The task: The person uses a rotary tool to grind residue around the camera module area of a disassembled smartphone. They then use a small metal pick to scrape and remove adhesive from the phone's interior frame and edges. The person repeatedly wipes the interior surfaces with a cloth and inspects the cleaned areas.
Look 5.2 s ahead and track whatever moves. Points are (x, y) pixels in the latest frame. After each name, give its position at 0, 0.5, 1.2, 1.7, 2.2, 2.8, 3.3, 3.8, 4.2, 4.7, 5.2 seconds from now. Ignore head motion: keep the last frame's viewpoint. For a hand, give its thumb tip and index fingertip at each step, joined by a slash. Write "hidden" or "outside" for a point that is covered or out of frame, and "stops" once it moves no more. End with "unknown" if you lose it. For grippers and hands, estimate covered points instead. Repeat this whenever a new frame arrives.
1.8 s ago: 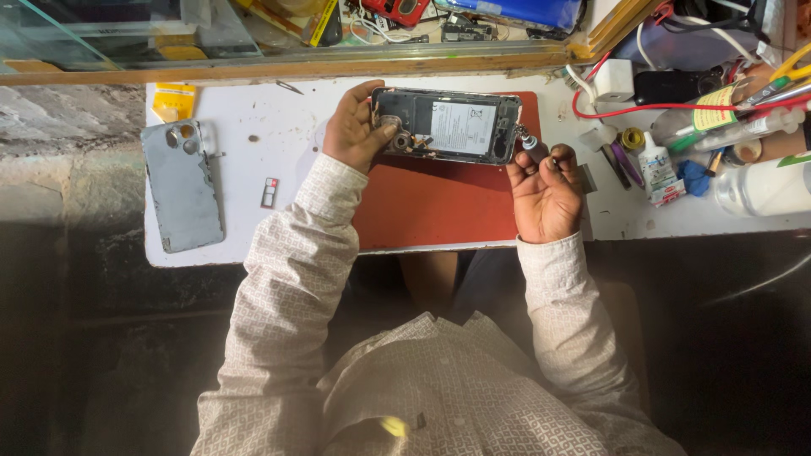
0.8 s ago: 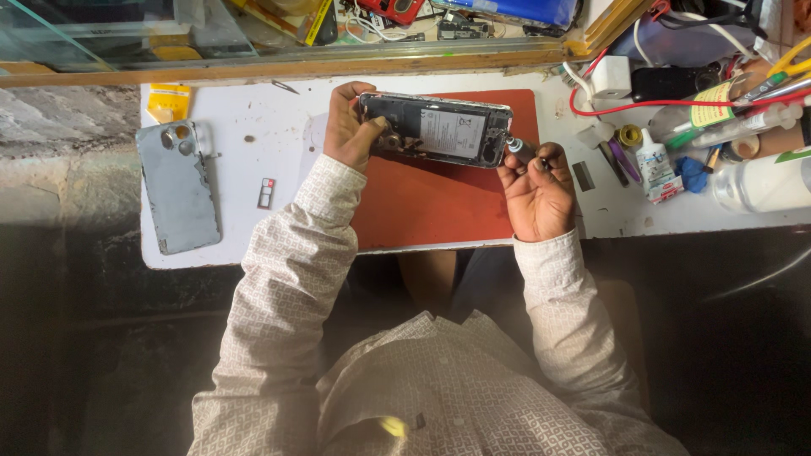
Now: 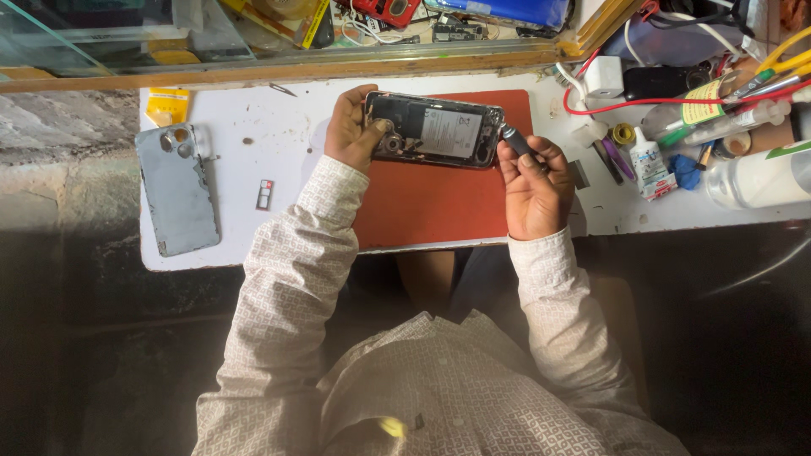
opened smartphone with exposed battery: (433, 129) (419, 133) (413, 126) (410, 134) (410, 106) (419, 43) (424, 52) (426, 53) (423, 54) (435, 95) (433, 115)
gray pen-shaped rotary tool: (520, 144) (486, 146) (460, 143) (499, 126) (518, 101) (518, 20) (519, 30) (517, 26) (516, 28) (571, 32) (443, 117)
left hand: (384, 123)/(373, 88) (372, 125)/(360, 101) (445, 154)/(434, 135) (384, 143)/(341, 117) (355, 102)/(341, 79) (338, 47)/(344, 19) (328, 50)/(347, 27) (336, 49)/(351, 30) (334, 47)/(353, 32) (369, 83)/(377, 67) (373, 99)/(381, 83)
right hand: (523, 161)/(535, 144) (495, 156)/(497, 139) (460, 165)/(470, 136) (492, 146)/(489, 138) (485, 112)/(500, 113) (495, 26)/(492, 33) (503, 36)/(491, 39) (506, 37)/(485, 35) (499, 36)/(480, 35) (565, 40)/(549, 35) (443, 127)/(443, 102)

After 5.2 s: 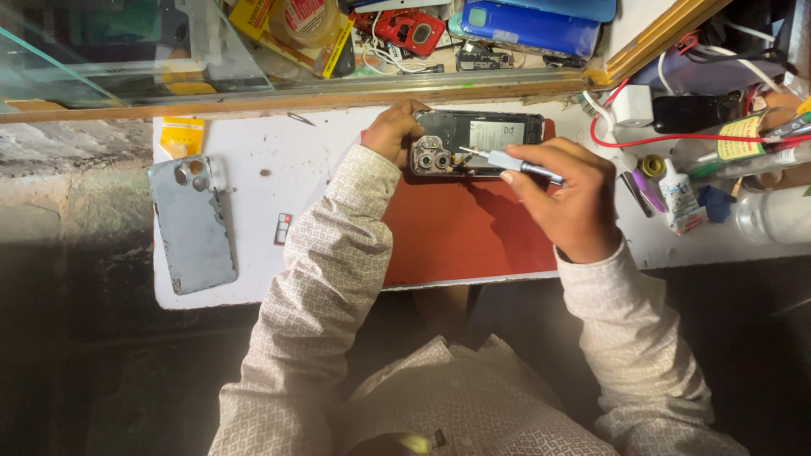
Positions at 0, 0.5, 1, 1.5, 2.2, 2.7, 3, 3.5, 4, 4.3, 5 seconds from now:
gray pen-shaped rotary tool: (512, 163) (491, 157) (459, 150) hidden hidden (481, 140) (478, 147) (488, 158) (501, 164) stops
left hand: (416, 129)/(424, 113) (420, 125)/(425, 117) (425, 129)/(428, 124) (425, 130)/(429, 124) (425, 131)/(431, 123) (424, 133)/(429, 126) (425, 131)/(431, 123) (427, 133)/(431, 124) stops
right hand: (511, 173)/(514, 149) (491, 165)/(488, 144) (449, 156)/(454, 126) (446, 153)/(453, 140) (454, 153)/(462, 136) (461, 149)/(477, 131) (453, 154)/(474, 133) (492, 166)/(492, 159) (501, 172)/(510, 167) (496, 171)/(504, 163) (497, 168)/(504, 156)

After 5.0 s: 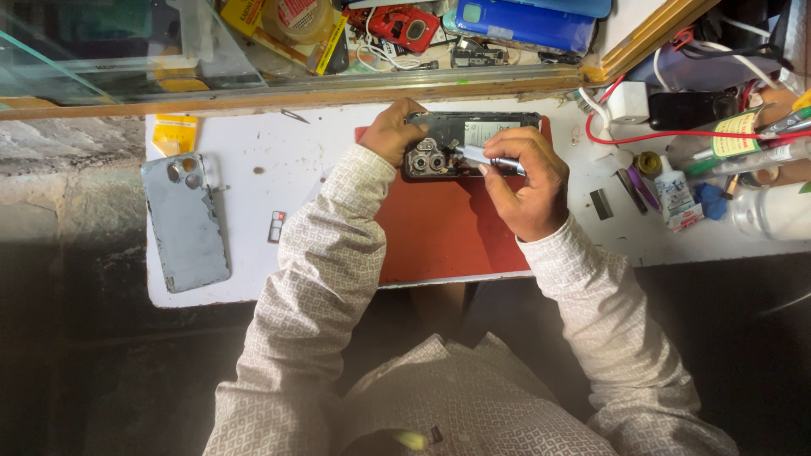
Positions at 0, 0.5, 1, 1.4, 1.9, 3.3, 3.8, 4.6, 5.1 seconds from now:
opened smartphone with exposed battery: (473, 144) (472, 145) (465, 144) (466, 144) (471, 145) (475, 137) (478, 123) (468, 123) (466, 120)
gray pen-shaped rotary tool: (488, 158) (478, 152) (453, 145) (463, 142) (484, 155) (562, 125) (575, 121) (566, 126) (563, 125)
left hand: (425, 128)/(428, 120) (425, 129)/(427, 120) (424, 129)/(424, 120) (423, 128)/(425, 119) (423, 128)/(426, 119) (429, 133)/(428, 88) (424, 116)/(424, 88) (406, 101)/(413, 82) (398, 94)/(408, 81)
right hand: (487, 163)/(494, 150) (480, 161)/(480, 148) (439, 145)/(455, 126) (450, 149)/(456, 130) (493, 165)/(492, 160) (562, 134)/(574, 118) (585, 136)/(592, 119) (578, 141)/(585, 122) (574, 140)/(583, 119)

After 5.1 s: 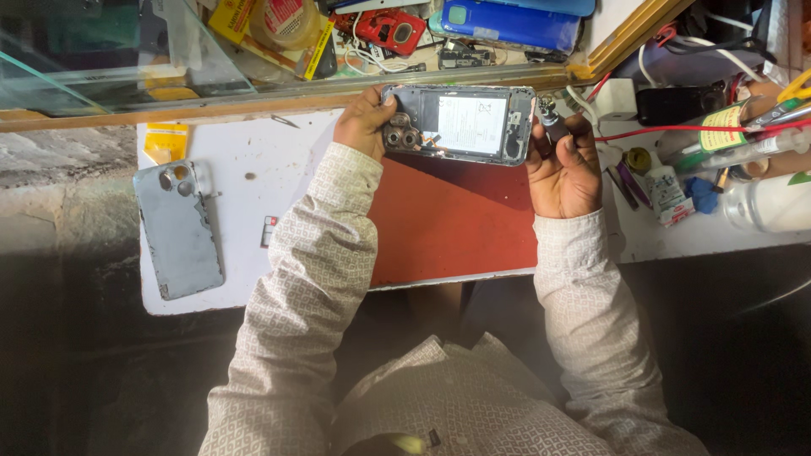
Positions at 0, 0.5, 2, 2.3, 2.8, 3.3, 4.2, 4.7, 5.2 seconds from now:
opened smartphone with exposed battery: (459, 123) (458, 124) (487, 118) (485, 120) (478, 123) (487, 116) (488, 116) (488, 119) (483, 121)
gray pen-shaped rotary tool: (554, 127) (554, 126) (589, 122) (582, 129) (574, 134) (586, 122) (586, 122) (583, 123) (578, 127)
left hand: (392, 98)/(402, 85) (377, 97)/(389, 79) (399, 96)/(418, 75) (400, 96)/(418, 72) (393, 93)/(413, 71) (393, 104)/(417, 69) (400, 108)/(421, 71) (397, 108)/(419, 72) (394, 99)/(415, 74)
right hand: (565, 142)/(574, 121) (565, 144)/(574, 122) (594, 142)/(607, 124) (588, 147)/(600, 127) (580, 151)/(593, 130) (591, 141)/(604, 123) (593, 141)/(604, 123) (591, 141)/(602, 125) (586, 145)/(599, 129)

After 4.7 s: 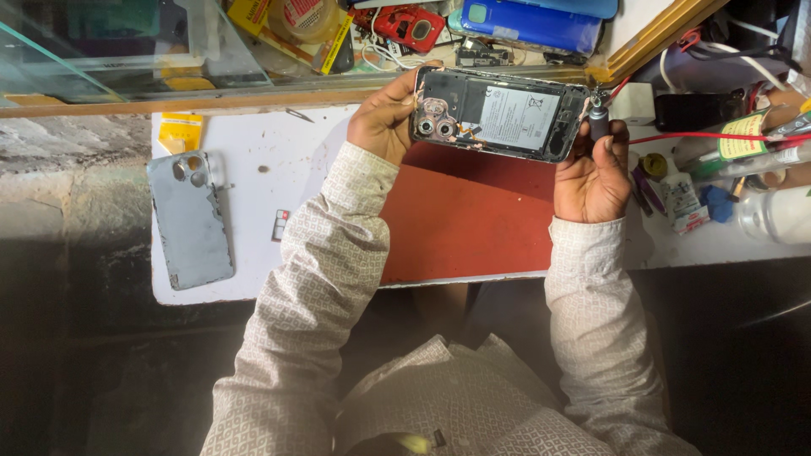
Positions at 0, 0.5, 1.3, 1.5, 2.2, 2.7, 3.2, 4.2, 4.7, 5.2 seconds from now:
opened smartphone with exposed battery: (501, 115) (495, 118) (467, 129) (467, 130) (462, 129) (456, 140) (456, 150) stops
gray pen-shaped rotary tool: (598, 122) (593, 125) (560, 136) (560, 139) (565, 130) (561, 140) (537, 141) (239, 183) (241, 175) (237, 191)
left hand: (408, 103)/(432, 66) (406, 94)/(427, 69) (413, 82)/(409, 97) (411, 82)/(407, 99) (393, 80)/(402, 92) (408, 95)/(398, 111) (425, 110)/(415, 112) (253, 176)/(242, 188) (241, 175)/(235, 190) (363, 177)/(351, 168)
right hand: (606, 140)/(617, 124) (601, 144)/(614, 128) (572, 151)/(580, 133) (572, 152)/(580, 132) (573, 146)/(586, 129) (562, 150)/(572, 131) (550, 151)/(558, 144) (512, 171)/(510, 159) (513, 173)/(513, 163) (457, 194)/(477, 142)

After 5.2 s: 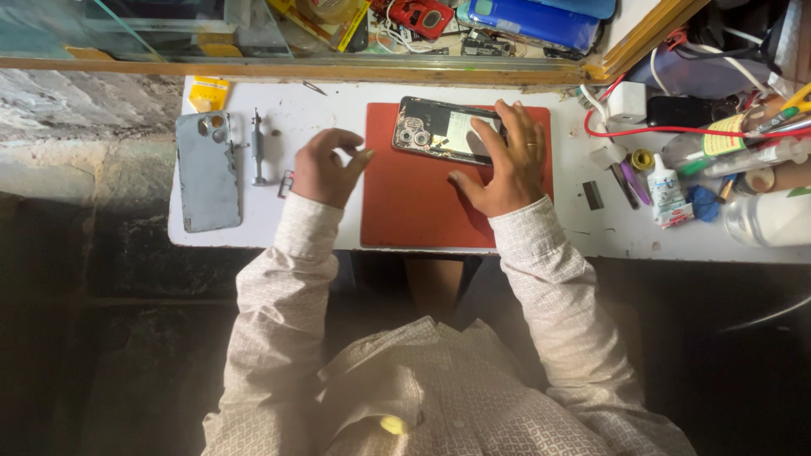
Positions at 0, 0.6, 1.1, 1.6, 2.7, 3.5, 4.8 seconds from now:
opened smartphone with exposed battery: (454, 132) (449, 134) (445, 131) (447, 136) (450, 142) (454, 141) (503, 129)
left hand: (368, 152)/(358, 142) (386, 148)/(379, 125) (402, 133)/(404, 79) (389, 120)/(390, 97) (425, 118)/(402, 107) (433, 94)/(407, 108) (484, 124)/(494, 102)
right hand: (454, 177)/(475, 127) (453, 170)/(482, 119) (451, 175)/(480, 126) (444, 179)/(483, 132) (445, 181)/(474, 133) (446, 183)/(478, 132) (515, 150)/(495, 121)

